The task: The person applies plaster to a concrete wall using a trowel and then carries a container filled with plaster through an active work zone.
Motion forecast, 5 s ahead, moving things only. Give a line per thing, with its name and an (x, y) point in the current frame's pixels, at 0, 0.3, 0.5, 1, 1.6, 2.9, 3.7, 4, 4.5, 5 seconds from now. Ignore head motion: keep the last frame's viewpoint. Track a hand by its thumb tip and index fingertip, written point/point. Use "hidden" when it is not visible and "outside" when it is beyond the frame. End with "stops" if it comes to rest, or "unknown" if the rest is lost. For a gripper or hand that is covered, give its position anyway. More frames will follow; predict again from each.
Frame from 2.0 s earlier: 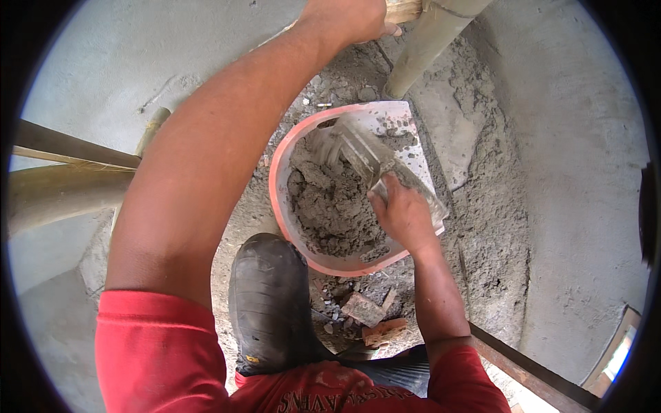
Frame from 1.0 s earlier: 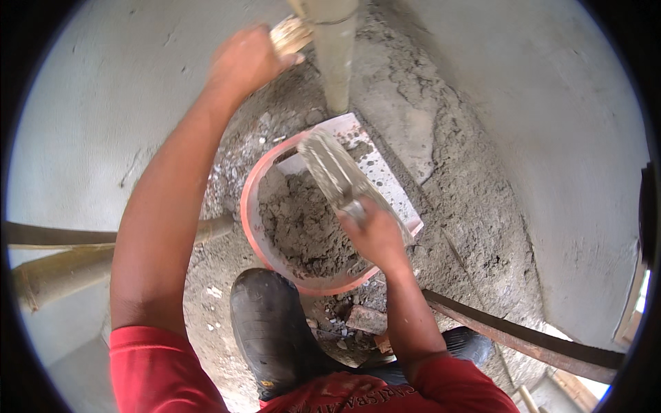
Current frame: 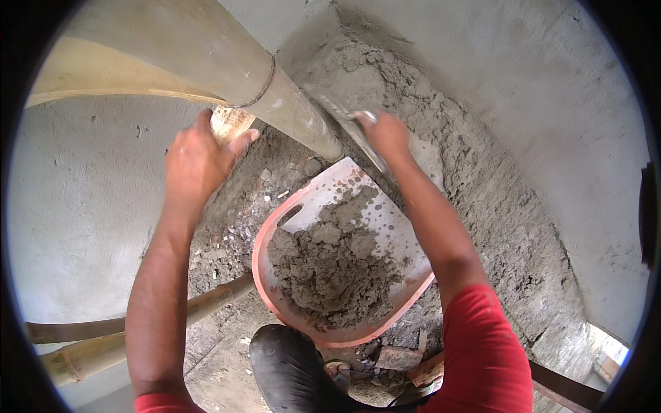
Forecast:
metal plastering trowel: (348, 126) (369, 89) (346, 99) (404, 116) (420, 119) (389, 220) (403, 113) (361, 106) (407, 114) (400, 149)
left hand: (255, 139)/(205, 118) (251, 138)/(201, 112) (257, 140)/(208, 116) (265, 130)/(224, 113) (263, 131)/(217, 113) (259, 127)/(230, 115) (257, 136)/(214, 120) (253, 139)/(207, 118) (259, 136)/(217, 116) (258, 131)/(213, 112)
right hand: (359, 116)/(375, 121) (380, 82)/(395, 92) (356, 92)/(373, 101) (419, 109)/(427, 127) (418, 106)/(438, 107) (403, 216)/(401, 227) (415, 109)/(425, 124) (374, 98)/(386, 113) (414, 112)/(419, 131) (409, 138)/(425, 151)

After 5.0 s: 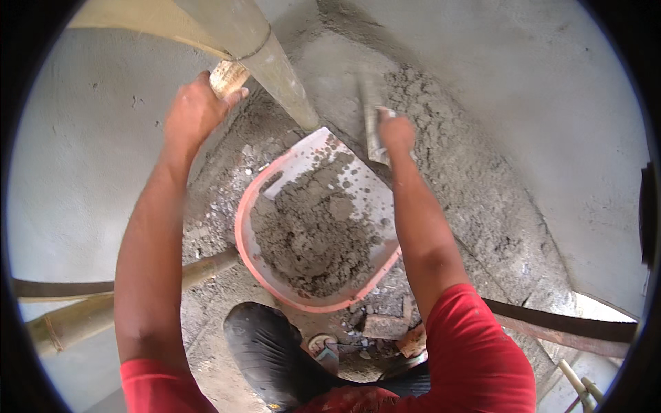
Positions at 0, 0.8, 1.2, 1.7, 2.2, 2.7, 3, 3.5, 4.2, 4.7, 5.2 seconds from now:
metal plastering trowel: (374, 119) (381, 209) (368, 180) (365, 163) (404, 231) (413, 217) (392, 220) (407, 135) (374, 212) (425, 251) (443, 187)
right hand: (381, 108)/(398, 120) (397, 195)/(399, 209) (385, 168)/(391, 179) (375, 153)/(385, 164) (417, 223)/(429, 231) (431, 216)/(441, 223) (398, 220)/(408, 224) (414, 113)/(426, 123) (372, 234)/(379, 221) (422, 255)/(422, 260) (459, 160)/(459, 173)

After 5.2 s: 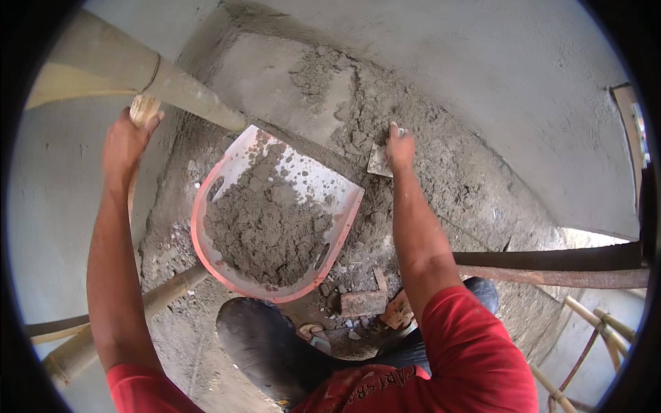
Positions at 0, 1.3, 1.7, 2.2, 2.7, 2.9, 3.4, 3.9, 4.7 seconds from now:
metal plastering trowel: (384, 153) (354, 197) (408, 183) (363, 125) (356, 123) (408, 157) (381, 199) (393, 171) (372, 105)
right hand: (393, 123)/(398, 136) (359, 210)/(360, 210) (395, 187)/(407, 192) (334, 117)/(349, 124) (334, 131)/(347, 130) (369, 163)/(392, 160) (342, 200)/(359, 195) (359, 181)/(374, 179) (348, 130)/(355, 123)

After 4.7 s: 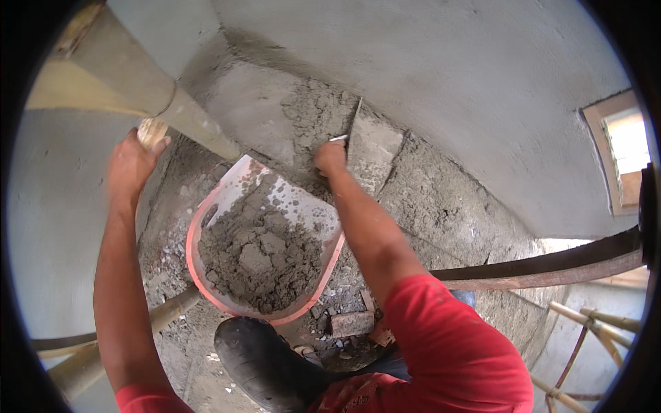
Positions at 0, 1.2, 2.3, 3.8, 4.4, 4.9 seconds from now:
metal plastering trowel: (348, 137) (315, 153) (292, 194) (239, 297) (318, 147) (295, 129)
left hand: (165, 138)/(141, 135) (158, 140)/(130, 138) (159, 140)/(129, 136) (161, 137)/(131, 130) (158, 142)/(126, 135) (152, 146)/(122, 142)
right hand: (325, 161)/(331, 154) (316, 125)/(328, 136) (300, 195)/(310, 193) (246, 281)/(250, 295) (317, 138)/(329, 148) (309, 121)/(313, 139)

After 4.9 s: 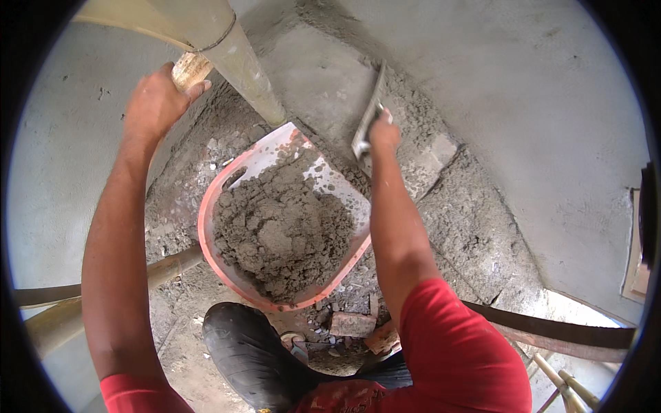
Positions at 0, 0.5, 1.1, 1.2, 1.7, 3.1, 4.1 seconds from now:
metal plastering trowel: (371, 110) (440, 121) (397, 155) (418, 131) (424, 107) (359, 243) (358, 233)
pink plastic scoop of plaster: (283, 221) (283, 221) (283, 221) (283, 221) (283, 221) (291, 218) (283, 205)
left hand: (212, 83)/(177, 71) (217, 78)/(185, 70) (214, 80)/(179, 66) (214, 81)/(176, 66) (220, 77)/(184, 63) (227, 245)/(217, 236) (224, 237)/(218, 226)
right hand: (388, 106)/(386, 127) (444, 115)/(451, 128) (405, 154)/(424, 155) (418, 136)/(438, 139) (431, 111)/(453, 110) (349, 264)/(367, 256) (362, 240)/(376, 233)

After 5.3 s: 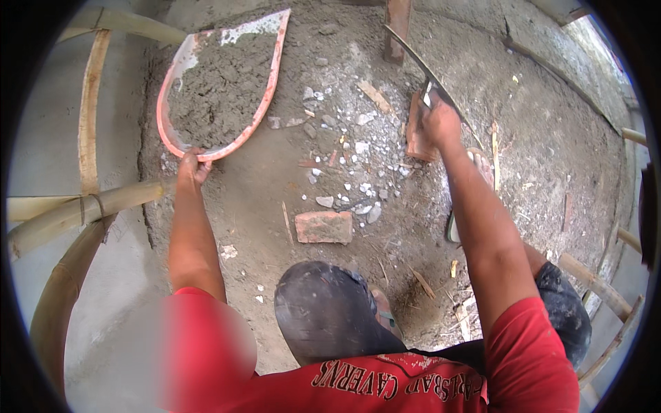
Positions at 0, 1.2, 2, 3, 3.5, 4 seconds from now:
metal plastering trowel: (434, 86) (353, 168) (410, 153) (555, 149) (510, 72) (477, 17)
pink plastic scoop of plaster: (222, 88) (263, 198) (318, 178) (456, 152) (451, 153) (449, 151)
orange brick: (419, 128) (421, 270) stops
left hand: (202, 146)/(203, 146) (254, 265)/(253, 258) (244, 163)/(244, 177) (395, 110)/(384, 121) (387, 120)/(380, 134) (378, 125)/(365, 134)
right hand: (425, 109)/(428, 110) (335, 189)/(356, 182) (385, 184)/(397, 172) (541, 166)/(547, 166) (515, 70)/(517, 79) outside/(481, 8)

